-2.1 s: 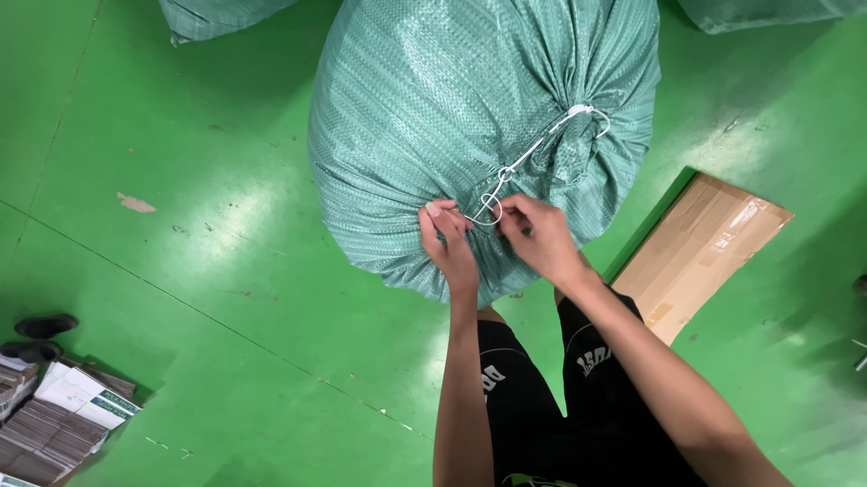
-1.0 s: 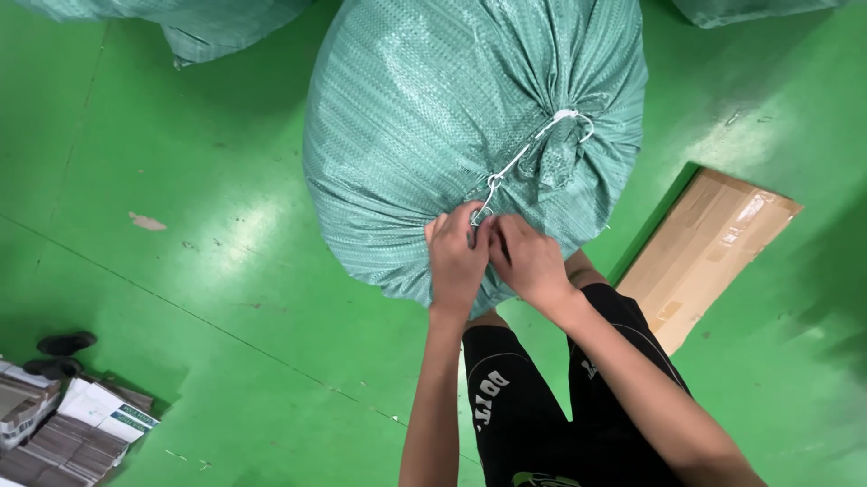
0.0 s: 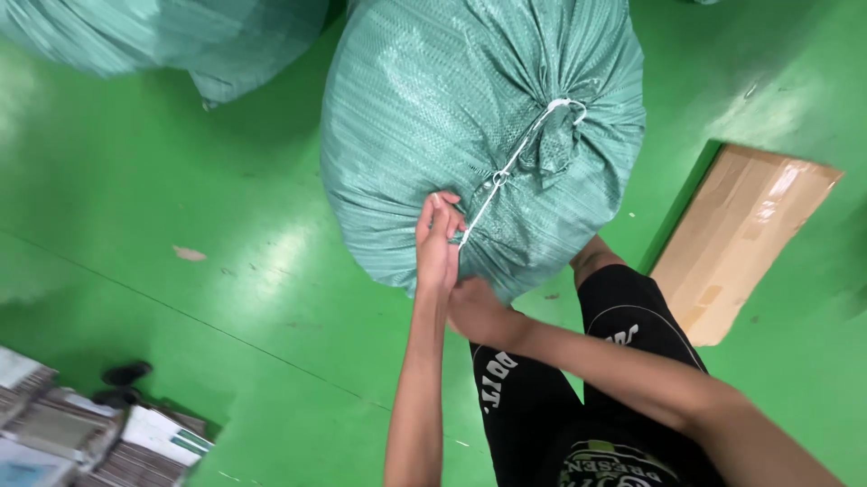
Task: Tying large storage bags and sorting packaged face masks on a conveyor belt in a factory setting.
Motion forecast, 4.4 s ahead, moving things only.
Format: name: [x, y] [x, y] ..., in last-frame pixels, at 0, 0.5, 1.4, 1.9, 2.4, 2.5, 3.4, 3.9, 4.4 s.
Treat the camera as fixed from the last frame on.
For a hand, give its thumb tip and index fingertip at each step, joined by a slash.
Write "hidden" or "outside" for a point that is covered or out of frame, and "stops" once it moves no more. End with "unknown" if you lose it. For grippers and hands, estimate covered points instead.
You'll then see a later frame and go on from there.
left hand: [436, 196]/[455, 198] [454, 184]/[470, 197] [475, 222]/[483, 199] [482, 212]/[486, 207] [485, 221]/[487, 208] [484, 222]/[481, 204] [479, 232]/[482, 205] [483, 230]/[485, 221] [487, 226]/[482, 223]
right hand: [447, 309]/[453, 306] [379, 295]/[393, 291] [527, 227]/[524, 227] [497, 223]/[495, 218] [504, 211]/[490, 218] [501, 216]/[489, 220] [480, 238]/[479, 234] [487, 236]/[479, 237] [475, 239]/[488, 232]

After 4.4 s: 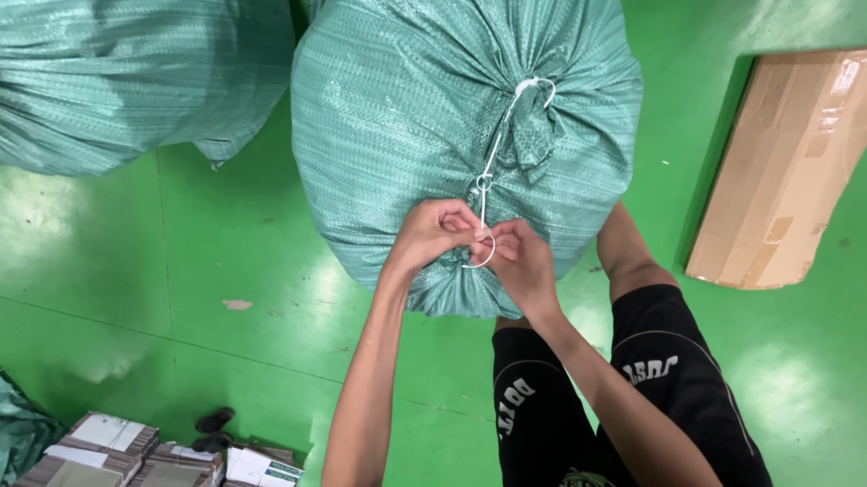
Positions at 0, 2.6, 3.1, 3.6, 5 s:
white tying string: [484, 183] [495, 132] stops
right hand: [478, 249]/[491, 238] outside outside unknown

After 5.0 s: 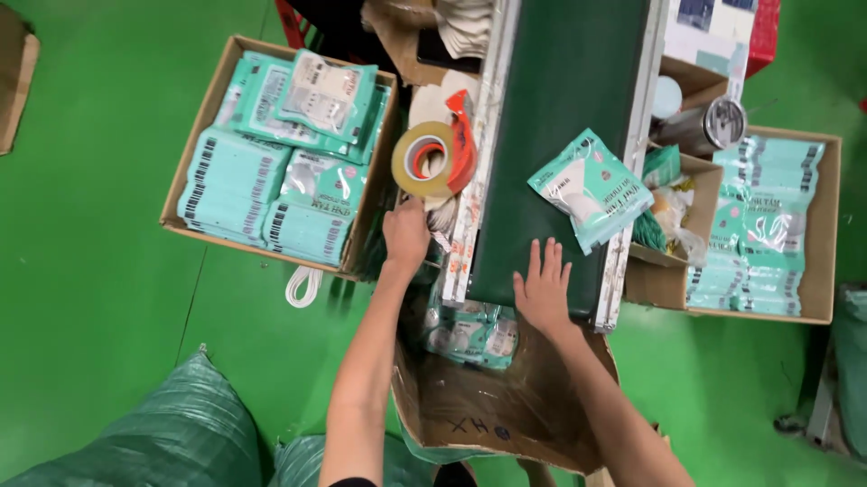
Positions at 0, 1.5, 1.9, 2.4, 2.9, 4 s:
orange tape dispenser with clear tape: [436, 154] outside outside outside outside outside
left hand: [417, 215]/[420, 213] outside outside outside outside outside
right hand: [519, 270]/[536, 238] outside outside outside outside outside

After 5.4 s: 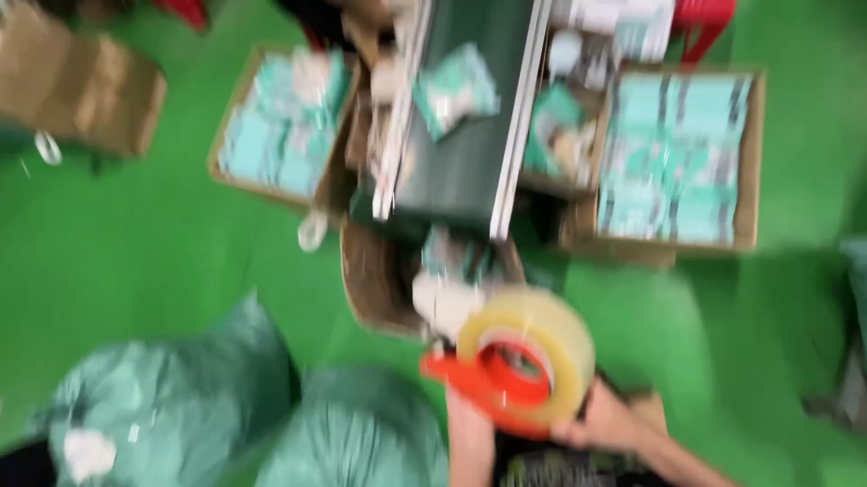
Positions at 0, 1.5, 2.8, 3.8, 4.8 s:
orange tape dispenser with clear tape: [515, 363] outside outside outside outside
white face mask with handwriting: [444, 300] outside outside outside outside
left hand: [463, 353]/[478, 326] outside outside outside outside
right hand: [563, 435]/[550, 361] outside outside outside outside

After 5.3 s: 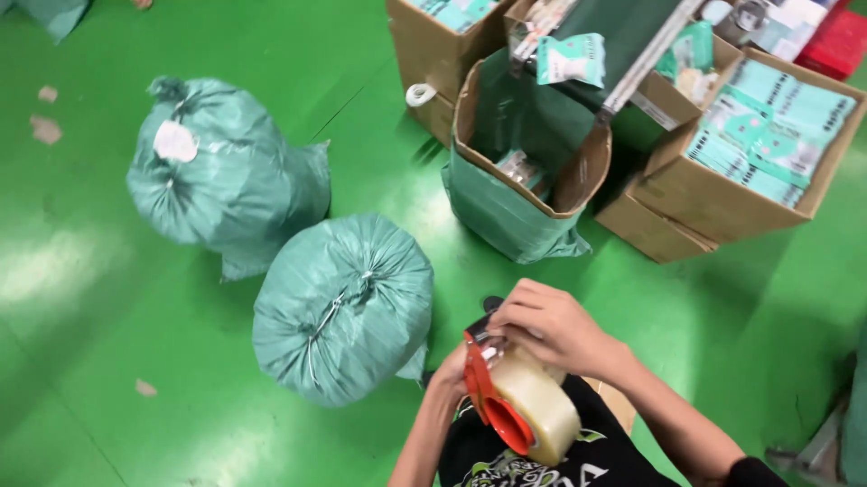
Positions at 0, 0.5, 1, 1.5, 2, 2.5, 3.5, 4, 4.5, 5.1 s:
orange tape dispenser with clear tape: [518, 395] [535, 355] [479, 328] [362, 300] [374, 309] [598, 268] hidden hidden hidden [471, 62]
white face mask with handwriting: [532, 307] [527, 309] [438, 311] [320, 429] [357, 360] [402, 120] outside outside outside hidden
left hand: [491, 329]/[499, 329] [492, 328]/[506, 321] [424, 348]/[431, 346] [314, 463]/[320, 456] [352, 388]/[352, 385] [389, 139]/[383, 135] outside outside [516, 11]/outside [462, 52]/[462, 55]
right hand: [505, 336]/[498, 325] [590, 361]/[577, 322] [492, 320]/[480, 298] [374, 294]/[370, 273] [388, 302]/[386, 279] [606, 273]/[611, 264] unknown

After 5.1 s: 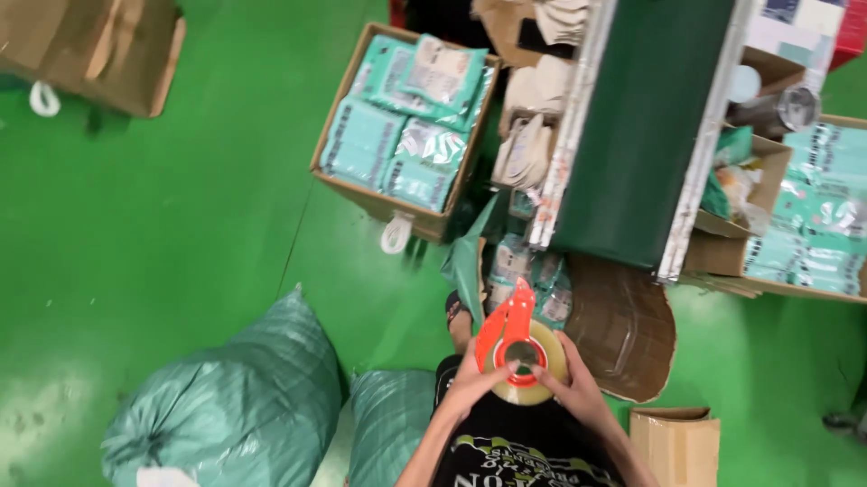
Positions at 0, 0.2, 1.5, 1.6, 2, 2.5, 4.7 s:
orange tape dispenser with clear tape: [519, 352] [483, 362] outside outside outside outside [759, 180]
left hand: [514, 368]/[498, 332] [474, 377]/[458, 346] outside outside outside outside unknown
right hand: [536, 372]/[550, 333] [503, 367]/[509, 334] outside outside outside outside [738, 279]/[754, 247]

